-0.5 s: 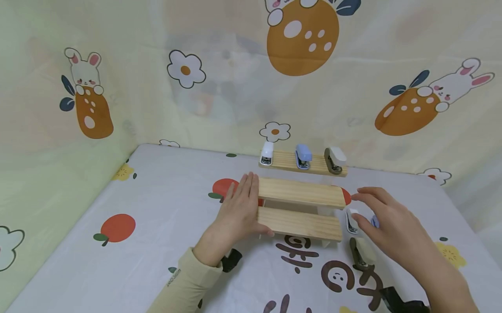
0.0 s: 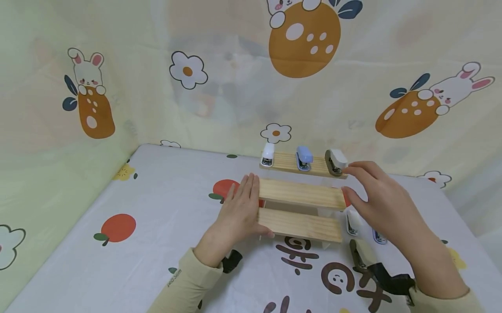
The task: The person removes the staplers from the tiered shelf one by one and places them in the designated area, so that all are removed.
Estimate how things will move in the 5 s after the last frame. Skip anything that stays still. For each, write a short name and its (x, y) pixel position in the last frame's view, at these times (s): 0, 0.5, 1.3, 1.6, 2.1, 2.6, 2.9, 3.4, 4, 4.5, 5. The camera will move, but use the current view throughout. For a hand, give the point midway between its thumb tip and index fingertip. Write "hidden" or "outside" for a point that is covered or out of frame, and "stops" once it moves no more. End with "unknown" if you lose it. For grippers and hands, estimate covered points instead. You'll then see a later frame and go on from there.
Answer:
grey-green mini stapler: (336, 161) (336, 161) (327, 162) (327, 162) (331, 164) (353, 168) (364, 179) (376, 197) (384, 221) (395, 240) (395, 251)
right hand: (348, 182) (336, 164) (329, 159) (329, 159) (331, 161) (351, 165) (361, 173) (371, 191) (377, 213) (386, 229) (386, 242)

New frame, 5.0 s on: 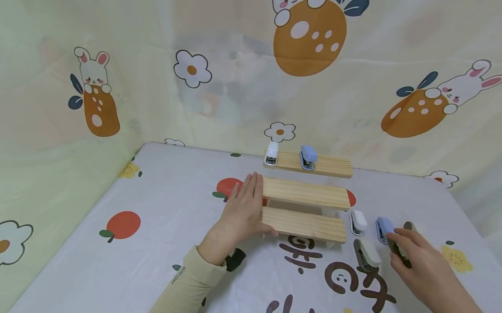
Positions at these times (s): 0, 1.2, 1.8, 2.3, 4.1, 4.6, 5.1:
grey-green mini stapler: (400, 252) (393, 258) (390, 259) (390, 258) (393, 262) stops
right hand: (391, 243) (385, 251) (384, 255) (387, 255) (363, 207) (343, 185) (326, 172)

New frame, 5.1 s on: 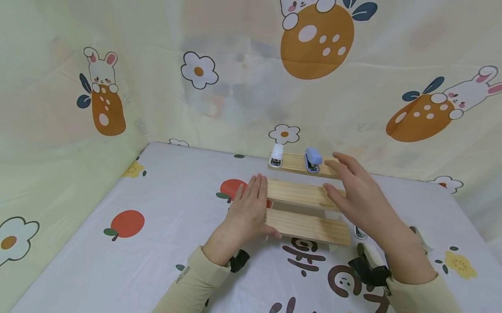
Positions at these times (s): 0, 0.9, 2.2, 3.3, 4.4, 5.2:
blue mini stapler: (313, 160) (310, 161) (327, 163) (395, 207) (430, 246) (431, 266)
right hand: (330, 175) (310, 160) (328, 168) (389, 208) (425, 245) (425, 261)

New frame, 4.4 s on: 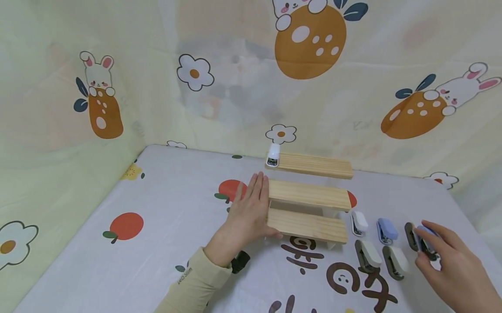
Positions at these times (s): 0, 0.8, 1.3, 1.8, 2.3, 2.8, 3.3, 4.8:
blue mini stapler: (426, 241) (428, 261) (430, 268) (428, 269) (427, 267) (421, 270) stops
right hand: (421, 240) (422, 256) (420, 263) (418, 265) (418, 260) (396, 222) (361, 192) (291, 159)

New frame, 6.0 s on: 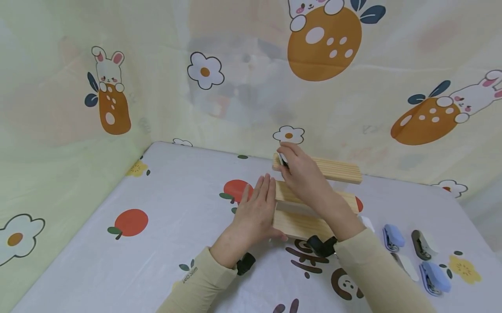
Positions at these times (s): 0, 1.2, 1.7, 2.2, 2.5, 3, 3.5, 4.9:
white mini stapler: (283, 158) (330, 170) (350, 178) (365, 186) (378, 194) (394, 204) (418, 219) hidden
right hand: (286, 159) (328, 169) (347, 179) (363, 187) (374, 193) (388, 202) (409, 214) unknown

